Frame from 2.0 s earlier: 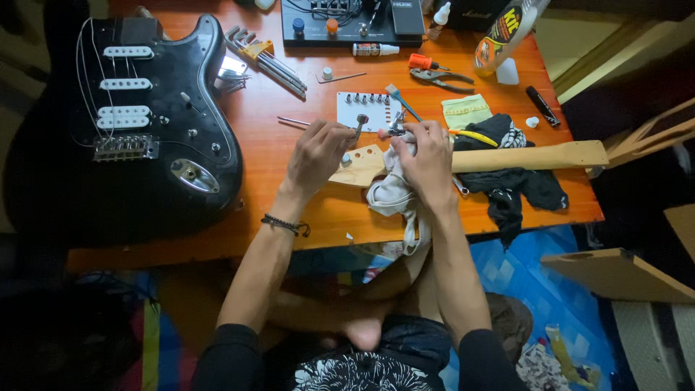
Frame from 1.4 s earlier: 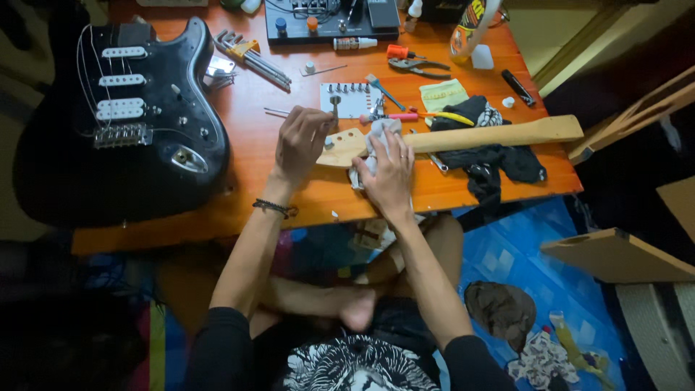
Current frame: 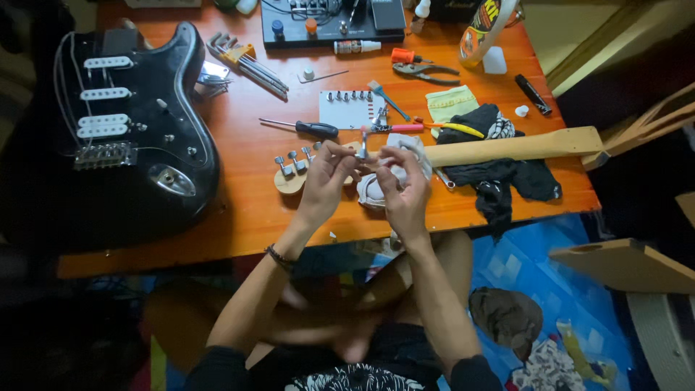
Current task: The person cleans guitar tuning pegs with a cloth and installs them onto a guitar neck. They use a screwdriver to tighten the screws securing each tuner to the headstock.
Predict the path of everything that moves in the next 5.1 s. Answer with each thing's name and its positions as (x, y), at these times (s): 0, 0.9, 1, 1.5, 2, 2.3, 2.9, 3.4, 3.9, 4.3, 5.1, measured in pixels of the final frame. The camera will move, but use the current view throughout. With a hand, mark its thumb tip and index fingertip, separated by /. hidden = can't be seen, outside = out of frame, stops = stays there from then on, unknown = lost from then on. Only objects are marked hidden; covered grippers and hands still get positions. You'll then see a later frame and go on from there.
chrome tuning peg: (363, 151) (375, 197) (374, 203) (367, 198) (370, 116) (369, 108) (369, 126) (366, 139) (371, 145) (365, 146) (369, 141)
white cloth: (391, 176) (391, 176) (391, 176) (401, 177) (408, 177) (408, 173) (387, 167) (377, 171) (375, 177) (378, 173) (380, 171)
left hand: (357, 158)/(358, 153) (374, 199)/(380, 182) (370, 203)/(389, 187) (355, 198)/(379, 204) (370, 119)/(372, 128) (368, 112)/(368, 117) (358, 125)/(369, 138) (387, 142)/(375, 141) (390, 146)/(383, 150) (382, 139)/(368, 151) (375, 140)/(376, 153)
right hand: (378, 167)/(382, 149) (386, 190)/(370, 203) (386, 205)/(371, 214) (424, 149)/(435, 144) (439, 136)/(444, 136) (431, 134)/(427, 135) (410, 128)/(406, 130) (395, 144)/(395, 130) (376, 162)/(389, 139) (407, 139)/(396, 150) (406, 134)/(400, 136)

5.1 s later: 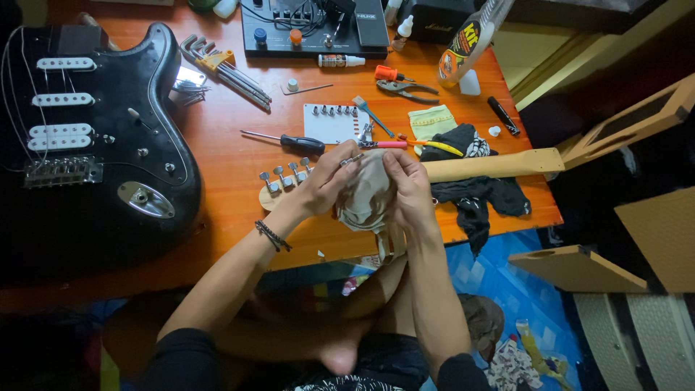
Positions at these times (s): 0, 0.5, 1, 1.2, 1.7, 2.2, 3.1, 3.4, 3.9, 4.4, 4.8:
chrome tuning peg: (349, 161) (344, 154) (336, 155) (328, 148) (309, 141) (349, 167) (359, 170) (355, 168) hidden hidden hidden
white cloth: (366, 193) (366, 198) (362, 197) (362, 192) (352, 189) (374, 194) (360, 208) (357, 211) (366, 230) (359, 216) (367, 230)
left hand: (356, 160)/(355, 172) (375, 169)/(372, 159) (366, 160)/(353, 170) (353, 148)/(340, 160) (338, 134)/(332, 145) (377, 184)/(363, 186) (355, 172)/(357, 177) (354, 170)/(353, 171) (360, 184)/(355, 178) (352, 162)/(361, 171) (361, 175)/(357, 173)
right hand: (384, 153)/(377, 154) (382, 156)/(376, 165) (367, 161)/(366, 164) (374, 144)/(371, 145) (344, 168)/(346, 159) (404, 148)/(395, 152) (359, 172)/(364, 161) (359, 171)/(356, 168) (363, 179)/(354, 186) (362, 169)/(360, 164) (360, 172)/(352, 185)

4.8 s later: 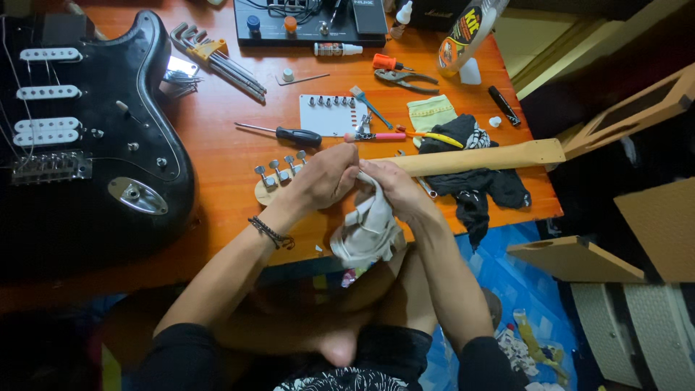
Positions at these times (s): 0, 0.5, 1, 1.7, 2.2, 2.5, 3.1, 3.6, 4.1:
chrome tuning peg: hidden hidden hidden hidden hidden (351, 163) hidden hidden (338, 151)
white cloth: (366, 226) (358, 210) (365, 233) (352, 233) (364, 228) (358, 224) (350, 220) (358, 231) (371, 207)
left hand: (359, 169)/(355, 168) (352, 158)/(361, 165) (365, 176)/(356, 173) (348, 158)/(356, 165) (360, 171)/(357, 171) (345, 158)/(350, 163) (344, 159)/(351, 161) (358, 176)/(354, 173) (327, 143)/(339, 153)
right hand: (358, 166)/(350, 180) (359, 162)/(358, 162) (359, 162)/(372, 180) (356, 165)/(354, 157) (358, 162)/(361, 182) (379, 168)/(374, 153) (348, 162)/(347, 154) (362, 174)/(353, 179) (383, 147)/(376, 154)

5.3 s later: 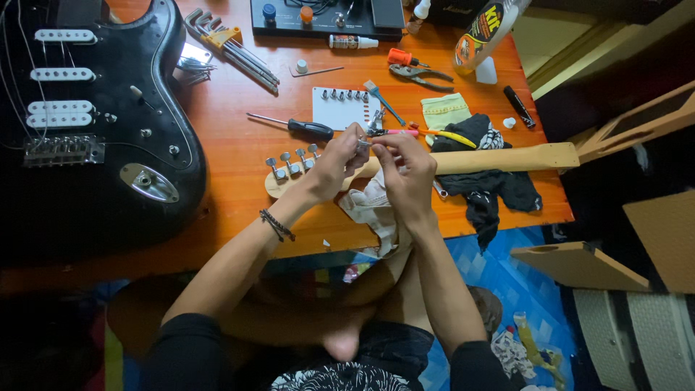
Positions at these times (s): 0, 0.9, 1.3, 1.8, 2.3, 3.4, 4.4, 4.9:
chrome tuning peg: (362, 146) (351, 138) (333, 148) (332, 155) stops
left hand: (357, 135)/(366, 151) (356, 138)/(356, 137) (337, 120)/(332, 128) (327, 143)/(317, 155) (331, 162)/(320, 155) (328, 154)/(320, 157) (331, 155)/(321, 160) (326, 152)/(321, 156)
right hand: (372, 142)/(371, 138) (356, 143)/(353, 130) (342, 150)/(340, 148) (338, 156)/(337, 154) (338, 159)/(334, 157) (343, 153)/(337, 149) (382, 128)/(380, 120) (353, 144)/(350, 140)

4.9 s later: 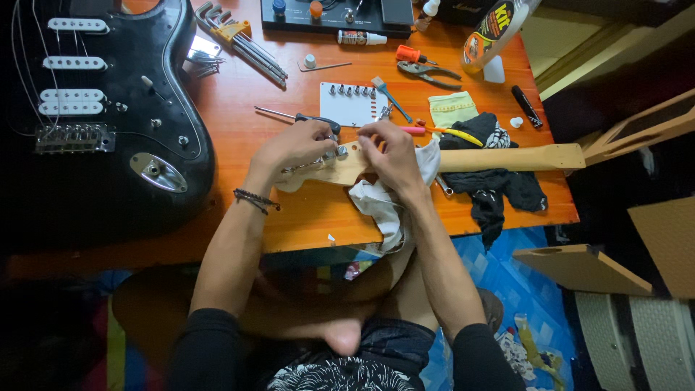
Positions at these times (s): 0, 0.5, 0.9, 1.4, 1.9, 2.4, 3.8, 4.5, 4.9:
white cloth: (383, 202) (383, 205) (388, 204) (388, 206) (398, 197) (397, 198) (353, 206) stops
right hand: (361, 138)/(358, 133) (349, 147)/(344, 151) (344, 147)/(344, 147) (369, 156)/(361, 147) (437, 106)/(442, 114) (463, 114)/(457, 102) (345, 153)/(341, 151) (344, 154)/(339, 155) (346, 156)/(340, 160)

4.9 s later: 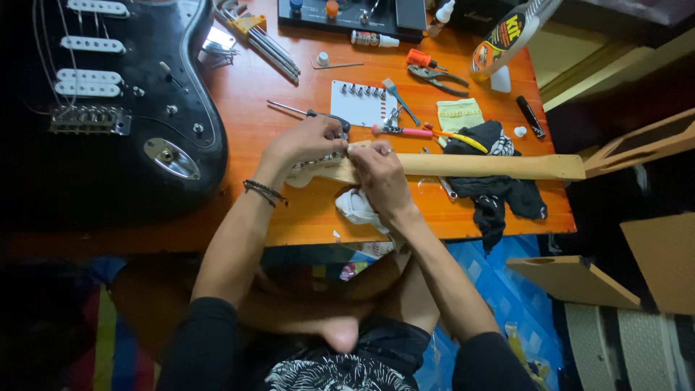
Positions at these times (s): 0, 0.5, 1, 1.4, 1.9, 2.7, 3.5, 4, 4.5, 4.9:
white cloth: (361, 207) (359, 208) (359, 208) (360, 210) (369, 211) (356, 215) (356, 218) (352, 218) (394, 205) (393, 204)
right hand: (355, 155)/(349, 158) (352, 152)/(342, 151) (350, 154)/(343, 155) (353, 160)/(348, 159) (382, 162)/(376, 160) (358, 155)/(350, 151) (355, 161)/(347, 155) (354, 166)/(348, 158) (430, 155)/(424, 151) (404, 163)/(398, 162)

